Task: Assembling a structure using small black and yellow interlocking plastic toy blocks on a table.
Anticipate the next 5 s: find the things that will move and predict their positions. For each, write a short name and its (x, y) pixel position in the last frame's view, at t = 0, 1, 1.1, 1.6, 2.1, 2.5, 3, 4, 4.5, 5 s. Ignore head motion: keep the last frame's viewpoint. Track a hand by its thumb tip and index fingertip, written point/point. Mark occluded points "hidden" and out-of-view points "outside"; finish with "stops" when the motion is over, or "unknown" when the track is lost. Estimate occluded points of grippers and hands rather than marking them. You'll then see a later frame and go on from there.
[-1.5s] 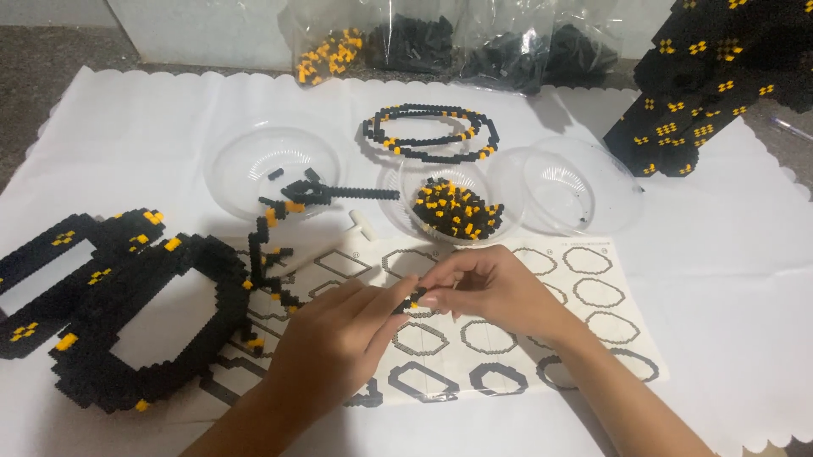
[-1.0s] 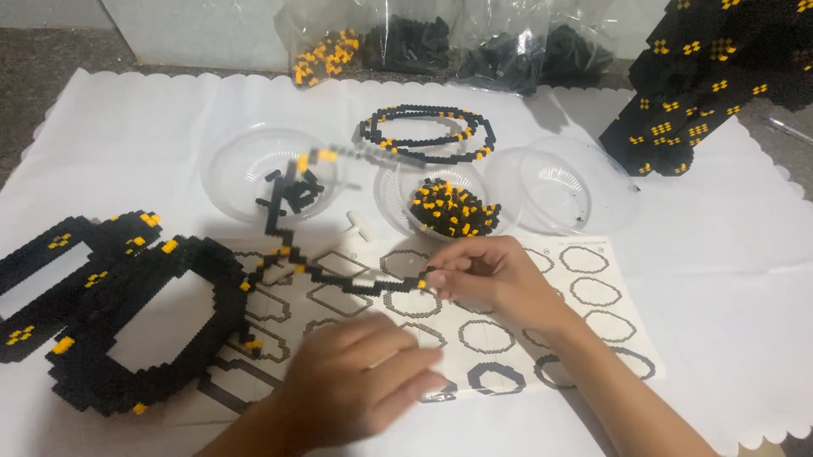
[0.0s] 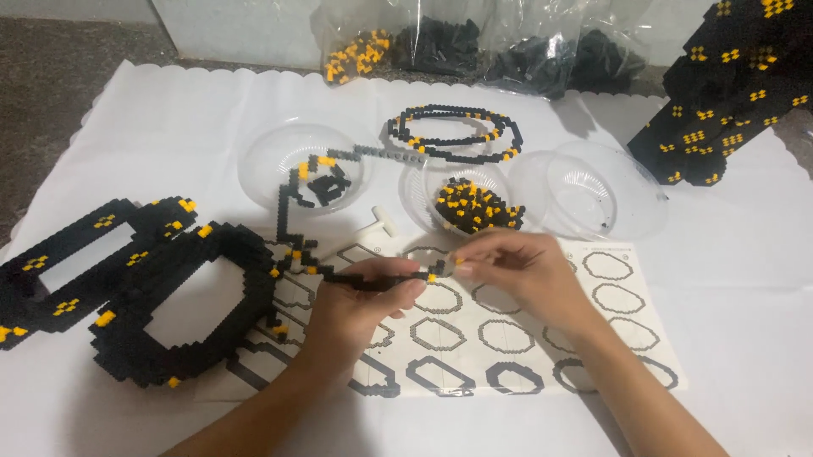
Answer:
tiny yellow block: hidden (502, 207) (482, 224) (448, 256) (446, 258) (446, 260) (449, 263) (460, 264) (452, 255) (448, 261)
left hand: (419, 287)/(416, 270) (408, 277)/(401, 266) (408, 277)/(400, 268) (412, 282)/(407, 272) (413, 283)/(408, 274) (413, 282)/(407, 274) (414, 284)/(406, 276) (413, 282)/(408, 276) (412, 282)/(408, 273) (416, 285)/(415, 277)
right hand: (460, 271)/(453, 257) (509, 215)/(503, 204) (491, 232)/(480, 223) (457, 263)/(443, 249) (453, 268)/(444, 249) (453, 269)/(443, 251) (448, 279)/(442, 250) (447, 277)/(443, 257) (447, 265)/(424, 247) (446, 270)/(423, 251)

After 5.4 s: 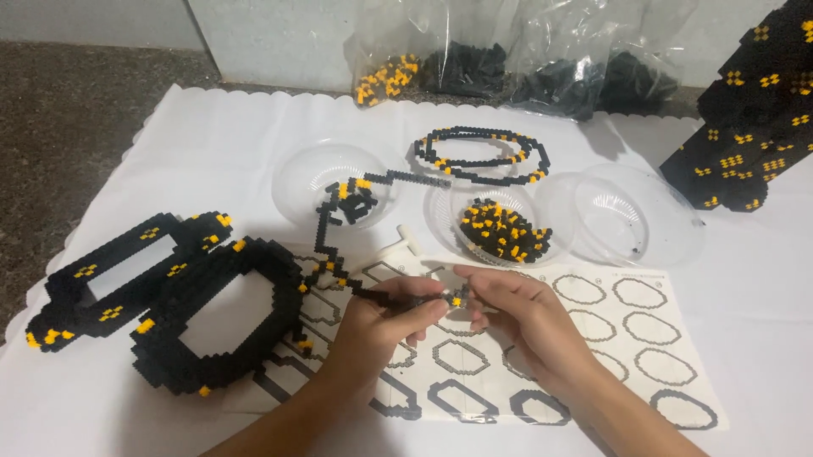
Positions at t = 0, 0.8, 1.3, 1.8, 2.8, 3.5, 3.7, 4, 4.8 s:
right hand: (478, 283)/(452, 273) (475, 292)/(471, 272) (471, 295)/(464, 275) (471, 297)/(465, 276) stops

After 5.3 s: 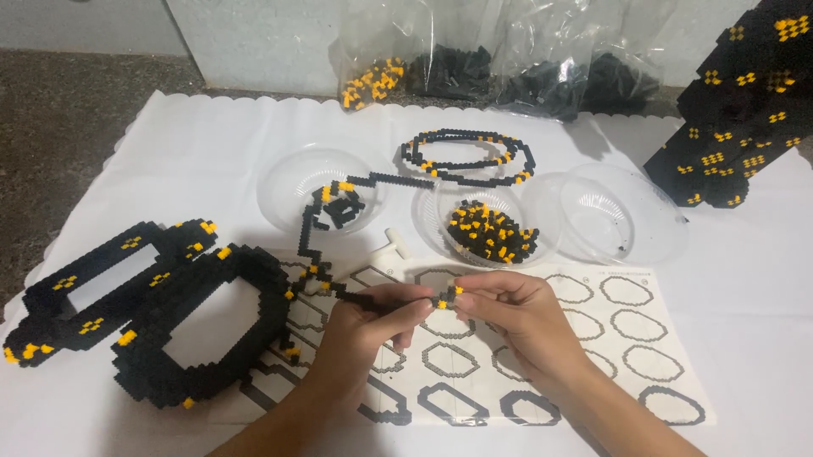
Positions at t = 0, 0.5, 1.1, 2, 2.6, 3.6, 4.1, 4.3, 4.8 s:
long C-shaped black and yellow block strip: (309, 255) (310, 254) (308, 255) (317, 260) (332, 239) (356, 244) (348, 329) (353, 339) (344, 339)
tiny yellow block: (459, 289) (458, 290) (457, 291) (471, 288) (484, 254) (512, 251) (509, 284) (509, 317) (480, 323)
small white plastic hammer: (380, 253) (380, 253) (380, 253) (380, 253) (380, 253) (380, 253) (380, 253) (368, 250) (345, 221)
left hand: (426, 308)/(431, 302) (426, 307)/(431, 302) (425, 305)/(428, 302) (432, 320)/(432, 289) (396, 282)/(396, 263) (391, 292)/(389, 266) (366, 277)/(364, 259) (352, 262)/(359, 255) (327, 234)/(344, 216)
right hand: (459, 301)/(456, 282) (459, 302)/(457, 284) (458, 305)/(454, 280) (464, 301)/(457, 276) (478, 277)/(482, 242) (489, 273)/(480, 263) (488, 310)/(477, 304) (488, 343)/(480, 333) (456, 347)/(491, 361)

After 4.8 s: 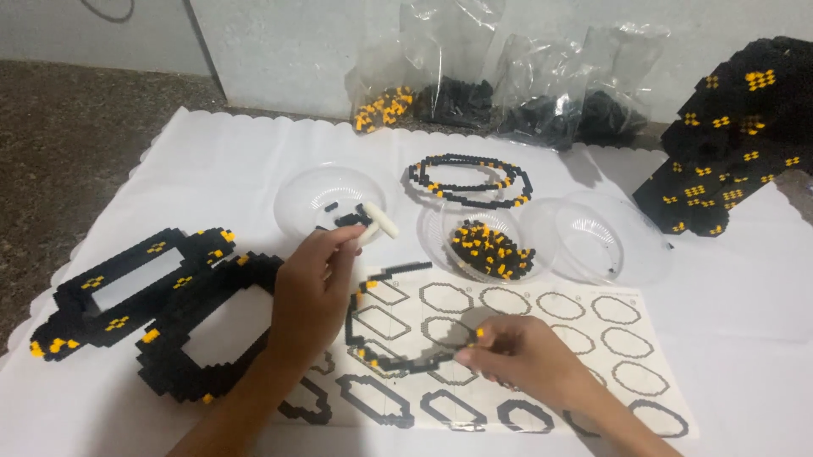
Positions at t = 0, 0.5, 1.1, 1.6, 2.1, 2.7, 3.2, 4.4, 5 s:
long C-shaped black and yellow block strip: (354, 343) (346, 323) (343, 328) (340, 340) (339, 341) (339, 342) (337, 341) (339, 341) (344, 340)
tiny yellow block: (480, 333) hidden hidden hidden (459, 352) (460, 353) (459, 351) (462, 355) hidden
small white plastic hammer: (367, 232) (443, 329) (458, 332) (479, 356) (439, 317) (448, 343) (433, 319) (420, 314) (420, 314)
short curved black and yellow block strip: (302, 316) (302, 316) (302, 316) (302, 316) (302, 316) (302, 316) (302, 316) (324, 304) (495, 314)
left hand: (348, 244)/(362, 229) (429, 333)/(434, 328) (435, 335)/(449, 324) (452, 367)/(484, 355) (414, 330)/(436, 315) (428, 350)/(442, 342) (412, 326)/(427, 314) (334, 277)/(339, 259) (460, 345)/(452, 347)
right hand: (458, 354)/(490, 367) (452, 383)/(479, 357) (482, 358)/(466, 331) (511, 356)/(469, 340) (465, 355)/(460, 336) (466, 354)/(476, 340) (465, 356)/(469, 341) (472, 362)/(462, 346) (480, 334)/(477, 312)

